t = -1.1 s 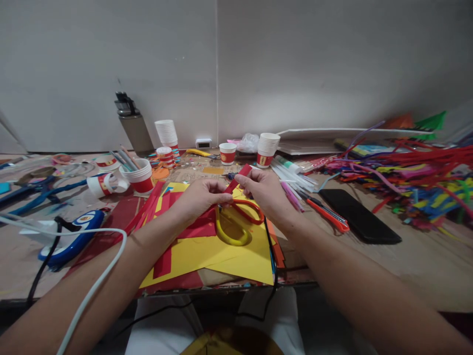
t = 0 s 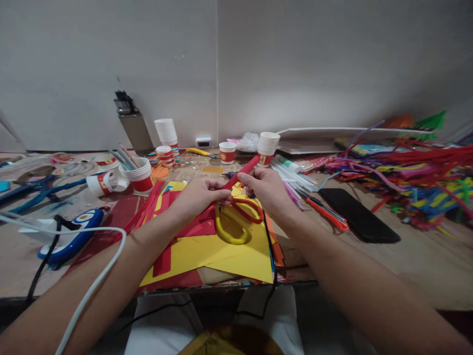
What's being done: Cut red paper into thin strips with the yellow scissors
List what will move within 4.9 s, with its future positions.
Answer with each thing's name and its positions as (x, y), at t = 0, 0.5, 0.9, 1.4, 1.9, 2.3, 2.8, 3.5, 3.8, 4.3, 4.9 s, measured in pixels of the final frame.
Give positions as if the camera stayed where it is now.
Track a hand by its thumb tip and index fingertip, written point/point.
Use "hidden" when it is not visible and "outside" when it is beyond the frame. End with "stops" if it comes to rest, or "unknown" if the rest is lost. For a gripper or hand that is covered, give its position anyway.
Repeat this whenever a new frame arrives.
red paper strip: (233, 182) (233, 183) (234, 182) (233, 182) (235, 181) (237, 179) (237, 179) (240, 178) (240, 178) (242, 177) (248, 174)
right hand: (239, 173)/(242, 182) (238, 174)/(243, 184) (238, 175)/(245, 185) (235, 176)/(241, 185) (233, 181)/(238, 187) (236, 176)/(239, 182) (237, 177)/(239, 183) (237, 177)/(239, 183) (236, 177)/(238, 184) (230, 184)/(232, 189) (237, 177)/(240, 182)

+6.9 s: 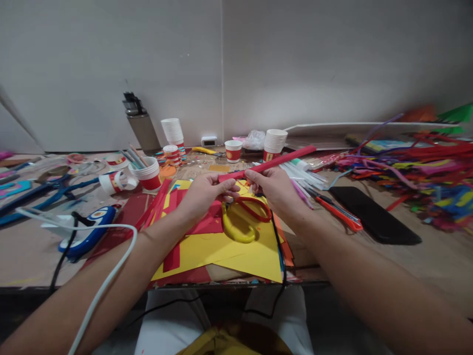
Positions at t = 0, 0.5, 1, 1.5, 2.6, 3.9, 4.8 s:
left hand: (237, 179)/(237, 184) (232, 176)/(229, 170) (231, 176)/(228, 171) (228, 172)/(228, 169) (223, 168)/(229, 173) (229, 170)/(231, 175) (229, 171)/(230, 174)
right hand: (245, 171)/(247, 180) (245, 169)/(248, 181) (245, 170)/(247, 182) (247, 170)/(249, 181) (245, 168)/(249, 177) (238, 172)/(238, 180) (237, 172)/(236, 179)

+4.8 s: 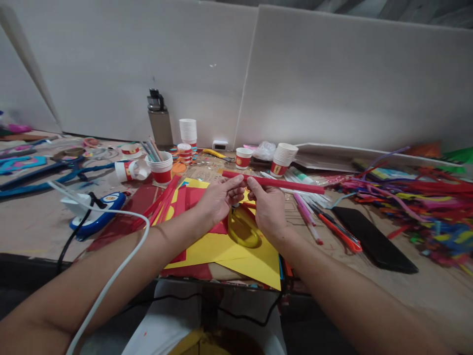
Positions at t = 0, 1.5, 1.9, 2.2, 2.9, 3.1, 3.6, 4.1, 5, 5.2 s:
red paper strip: (269, 182) (268, 182) (264, 180) (263, 180) (246, 190) (253, 209) (252, 211) (249, 212) stops
left hand: (243, 176)/(243, 180) (235, 173)/(240, 178) (230, 170)/(236, 176) (240, 172)/(240, 178) (230, 171)/(228, 176) (242, 185)/(237, 191) (246, 180)/(237, 188) (241, 171)/(233, 180) (238, 168)/(231, 175) (238, 169)/(229, 176)
right hand: (250, 179)/(247, 185) (251, 178)/(250, 186) (253, 177)/(252, 185) (253, 177)/(251, 185) (267, 167)/(254, 185) (242, 197)/(242, 210) (236, 197)/(237, 210) (234, 199)/(235, 209) stops

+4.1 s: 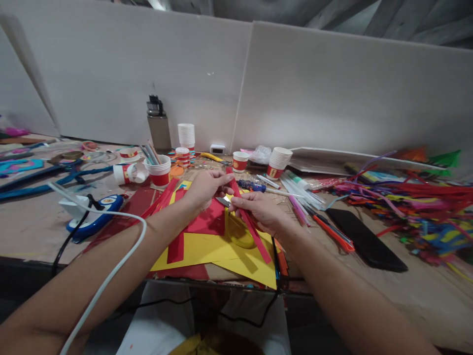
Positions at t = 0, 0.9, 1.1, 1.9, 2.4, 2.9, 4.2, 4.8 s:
red paper strip: (245, 213) (245, 216) (245, 215) (240, 211) (241, 206) (232, 195) (225, 170) (222, 164)
left hand: (237, 174)/(229, 182) (234, 170)/(227, 178) (234, 171)/(225, 178) (223, 163)/(218, 171) (241, 181)/(229, 187) (227, 172)/(219, 175) (231, 176)/(226, 179) (234, 178)/(225, 182)
right hand: (230, 200)/(231, 210) (230, 199)/(230, 211) (229, 201)/(229, 211) (226, 200)/(224, 211) (230, 194)/(228, 206) (229, 197)/(224, 210) (233, 198)/(228, 209) (242, 184)/(236, 201)

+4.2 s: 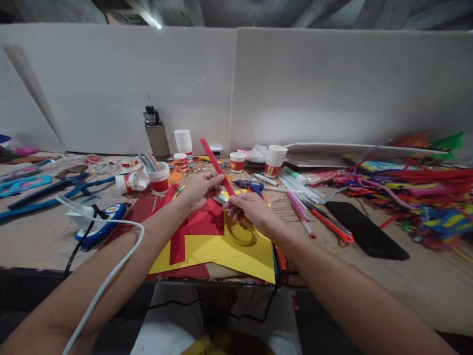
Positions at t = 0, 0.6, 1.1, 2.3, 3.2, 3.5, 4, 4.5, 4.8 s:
red paper strip: (220, 172) (216, 167) (218, 164) (213, 165) (214, 172) (213, 173) (219, 163) (196, 152) (186, 147)
yellow and red handled scissors: (236, 218) (236, 218) (236, 218) (236, 218) (236, 218) (236, 218) (236, 218) (230, 211) (231, 210)
left hand: (226, 177)/(221, 181) (228, 179)/(221, 184) (228, 178)/(223, 183) (227, 174)/(222, 183) (208, 163)/(206, 165) (207, 162)/(204, 165) (228, 181)/(224, 185) (208, 167)/(206, 169) (202, 160)/(199, 162)
right hand: (230, 198)/(225, 209) (237, 184)/(233, 201) (231, 195)/(236, 203) (228, 195)/(232, 204) (227, 198)/(233, 207) (227, 198)/(233, 208) (234, 187)/(235, 197) (237, 228)/(236, 219) (243, 225)/(239, 204)

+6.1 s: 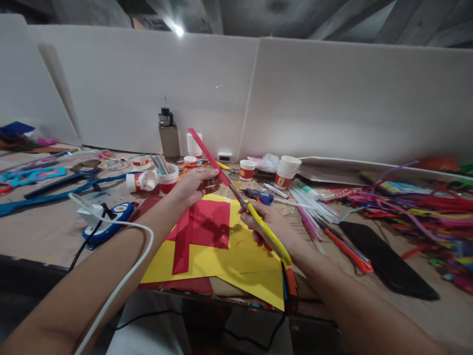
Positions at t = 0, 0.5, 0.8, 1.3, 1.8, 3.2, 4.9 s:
right hand: (240, 217)/(241, 217) (241, 215)/(242, 219) (240, 215)/(241, 220) (241, 215)/(242, 220) (241, 219)/(243, 220) (242, 220)/(245, 223) (241, 221)/(246, 226)

